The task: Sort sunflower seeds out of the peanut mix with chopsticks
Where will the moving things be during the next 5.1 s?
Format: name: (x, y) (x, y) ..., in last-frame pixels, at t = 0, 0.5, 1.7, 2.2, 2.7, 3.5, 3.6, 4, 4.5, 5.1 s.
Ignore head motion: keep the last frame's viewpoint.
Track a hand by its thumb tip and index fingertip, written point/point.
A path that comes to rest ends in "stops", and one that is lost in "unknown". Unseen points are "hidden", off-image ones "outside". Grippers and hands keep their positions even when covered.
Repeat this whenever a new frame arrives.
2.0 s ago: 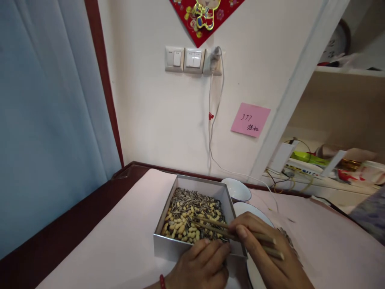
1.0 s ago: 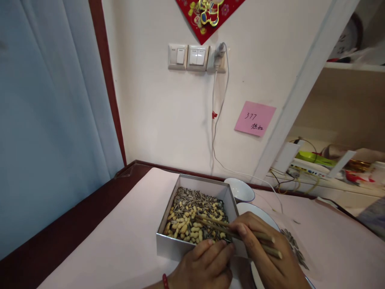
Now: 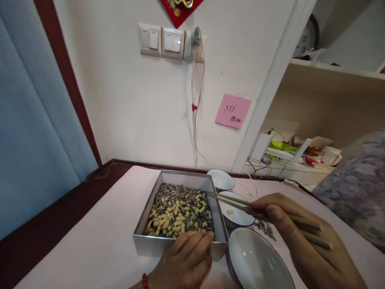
pair of wooden chopsticks: (265, 214) (222, 221) (243, 222) (222, 218) (243, 213) (289, 205) (273, 209) (231, 215) (226, 215) (299, 209)
right hand: (265, 207)/(254, 208) (221, 212)/(221, 231) (251, 211)/(242, 225) (222, 209)/(221, 227) (241, 205)/(235, 219) (289, 199)/(276, 200) (272, 201)/(260, 205) (229, 203)/(232, 223) (226, 204)/(230, 226) (306, 202)/(290, 202)

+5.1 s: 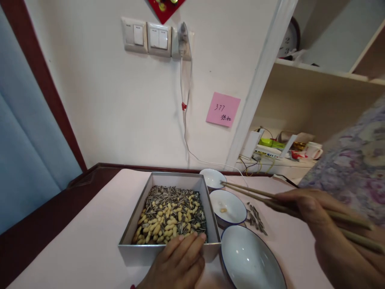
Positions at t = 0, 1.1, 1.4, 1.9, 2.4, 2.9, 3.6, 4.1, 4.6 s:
pair of wooden chopsticks: (288, 206) (224, 218) (221, 216) (289, 212) (270, 212) (230, 217) (222, 216) stops
right hand: (293, 198)/(279, 199) (217, 207)/(222, 228) (216, 205)/(220, 226) (285, 203)/(269, 206) (265, 204)/(256, 210) (222, 207)/(226, 228) (217, 206)/(221, 226) (214, 206)/(214, 225) (217, 205)/(220, 225)

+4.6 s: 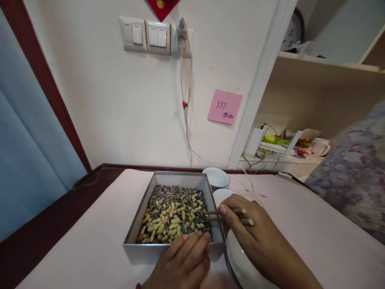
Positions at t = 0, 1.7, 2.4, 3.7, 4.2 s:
pair of wooden chopsticks: (226, 215) (312, 207) (227, 211) (261, 210) (222, 214)
right hand: (220, 204)/(224, 224) (305, 196)/(296, 201) (221, 200)/(225, 220) (258, 199)/(248, 211) (215, 203)/(218, 221)

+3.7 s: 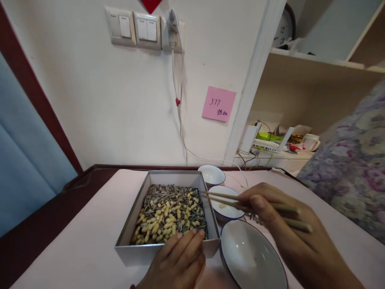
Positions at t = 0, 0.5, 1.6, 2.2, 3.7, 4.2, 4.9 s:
pair of wooden chopsticks: (253, 206) (215, 212) (264, 211) (217, 216) (226, 216) (224, 213) (287, 196)
right hand: (249, 196)/(241, 208) (208, 201)/(212, 219) (254, 200)/(245, 210) (212, 205)/(218, 226) (218, 205)/(224, 226) (219, 202)/(226, 225) (283, 189)/(274, 192)

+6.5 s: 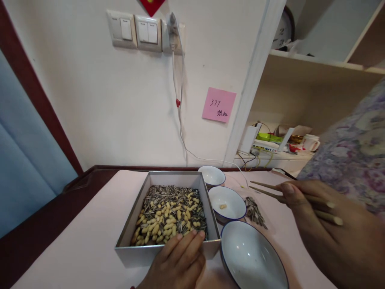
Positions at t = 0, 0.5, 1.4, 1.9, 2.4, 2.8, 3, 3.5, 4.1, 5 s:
pair of wooden chopsticks: (292, 198) (229, 217) (239, 209) (287, 195) (221, 216) (210, 216) (216, 215) (294, 200) (217, 222) (207, 224)
right hand: (285, 189)/(280, 195) (224, 208)/(215, 217) (240, 201)/(229, 210) (283, 188)/(273, 191) (216, 205)/(221, 227) (206, 205)/(210, 226) (211, 205)/(216, 227) (289, 192)/(279, 195) (215, 212)/(214, 233) (203, 213)/(207, 236)

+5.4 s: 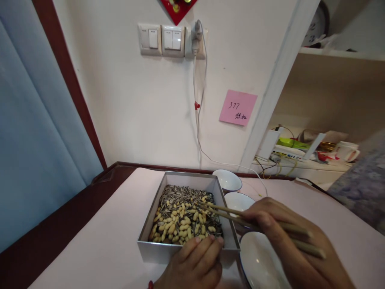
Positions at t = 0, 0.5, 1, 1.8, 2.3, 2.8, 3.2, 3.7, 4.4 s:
pair of wooden chopsticks: (260, 223) (325, 210) (246, 226) (234, 230) (314, 213) (294, 210) (243, 214) (234, 213) (228, 214)
right hand: (256, 212)/(247, 225) (319, 203)/(307, 205) (238, 216)/(238, 236) (228, 218)/(231, 242) (307, 203)/(290, 204) (292, 203)/(278, 205) (238, 207)/(235, 220) (228, 203)/(229, 222) (223, 207)/(221, 222)

